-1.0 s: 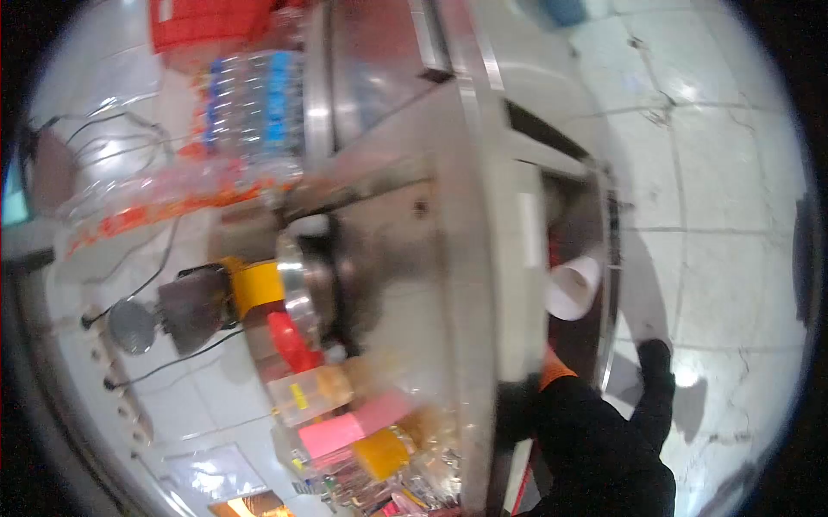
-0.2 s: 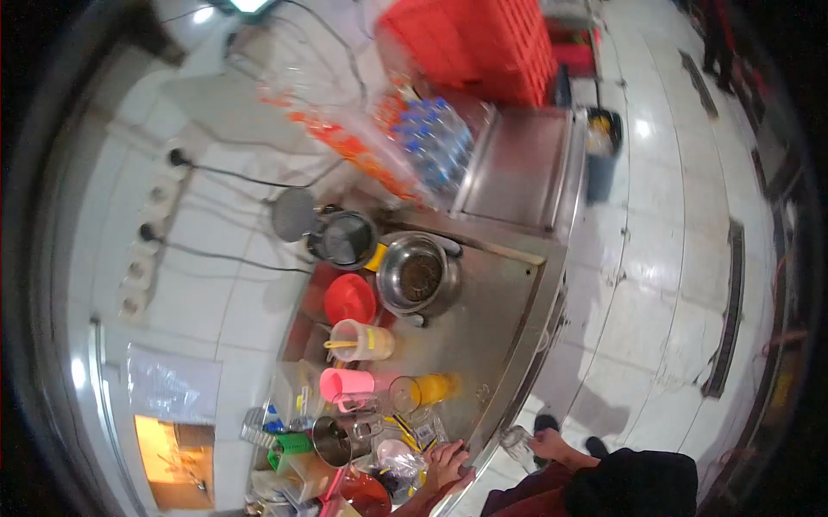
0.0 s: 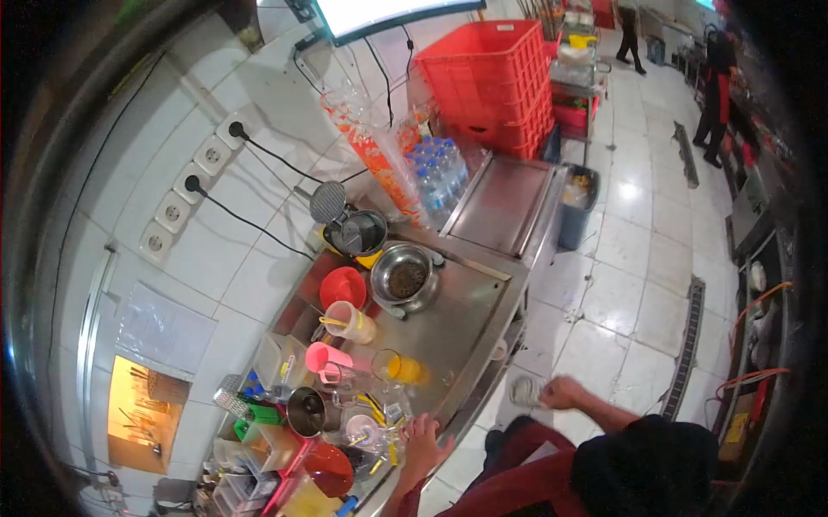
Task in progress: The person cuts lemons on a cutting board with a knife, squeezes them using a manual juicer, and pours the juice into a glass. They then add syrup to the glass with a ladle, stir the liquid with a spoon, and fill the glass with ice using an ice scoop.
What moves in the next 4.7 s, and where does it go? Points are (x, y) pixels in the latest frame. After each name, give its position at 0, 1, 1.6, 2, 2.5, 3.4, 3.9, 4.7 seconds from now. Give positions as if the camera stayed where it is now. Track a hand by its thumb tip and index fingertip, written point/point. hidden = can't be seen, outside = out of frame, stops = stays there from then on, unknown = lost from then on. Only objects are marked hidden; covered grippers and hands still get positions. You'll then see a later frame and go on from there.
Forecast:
clear glass mug: (524, 390) (468, 293) (468, 286) (465, 298) (465, 305) (466, 304) (460, 283) (500, 178)
steel ice bin lid: (501, 204) (501, 204) (497, 202) (481, 199) (472, 202) stops
metal ice scoop: hidden hidden hidden (484, 220) (487, 251) (514, 265) (512, 233) (508, 132)
left hand: (450, 438)/(438, 426) (478, 304)/(478, 309) (495, 287)/(488, 298) (481, 290)/(483, 301) (483, 293)/(474, 303) (482, 291)/(475, 302) (480, 276)/(477, 291) (516, 176)/(517, 191)
right hand: (539, 398)/(551, 399) (553, 296)/(553, 306) (525, 189)/(531, 201) (490, 190)/(491, 199) (494, 252)/(486, 248) (507, 266)/(503, 268) (521, 221)/(521, 211) (515, 126)/(519, 121)

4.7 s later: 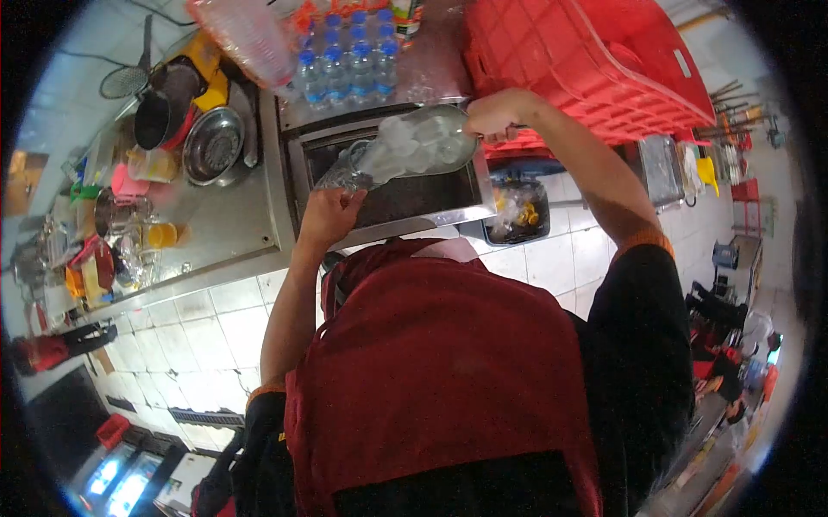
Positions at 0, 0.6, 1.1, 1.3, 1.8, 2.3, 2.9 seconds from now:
clear glass mug: (348, 172) (363, 178) (375, 184) (380, 191) (342, 206) (317, 210) (277, 223)
metal ice scoop: (422, 142) (451, 139) (457, 147) (454, 148) (438, 162) (424, 188) (357, 229)
left hand: (365, 194)/(348, 206) (367, 209)/(364, 219) (378, 213)/(376, 213) (389, 220)/(380, 227) (359, 235)/(343, 251) (326, 234)/(329, 248) (291, 256)/(299, 269)
right hand: (472, 136)/(485, 138) (492, 129)/(503, 121) (499, 129)/(512, 124) (496, 138)/(505, 138) (479, 159)/(484, 167) (439, 183)/(455, 183) (382, 133)/(383, 122)

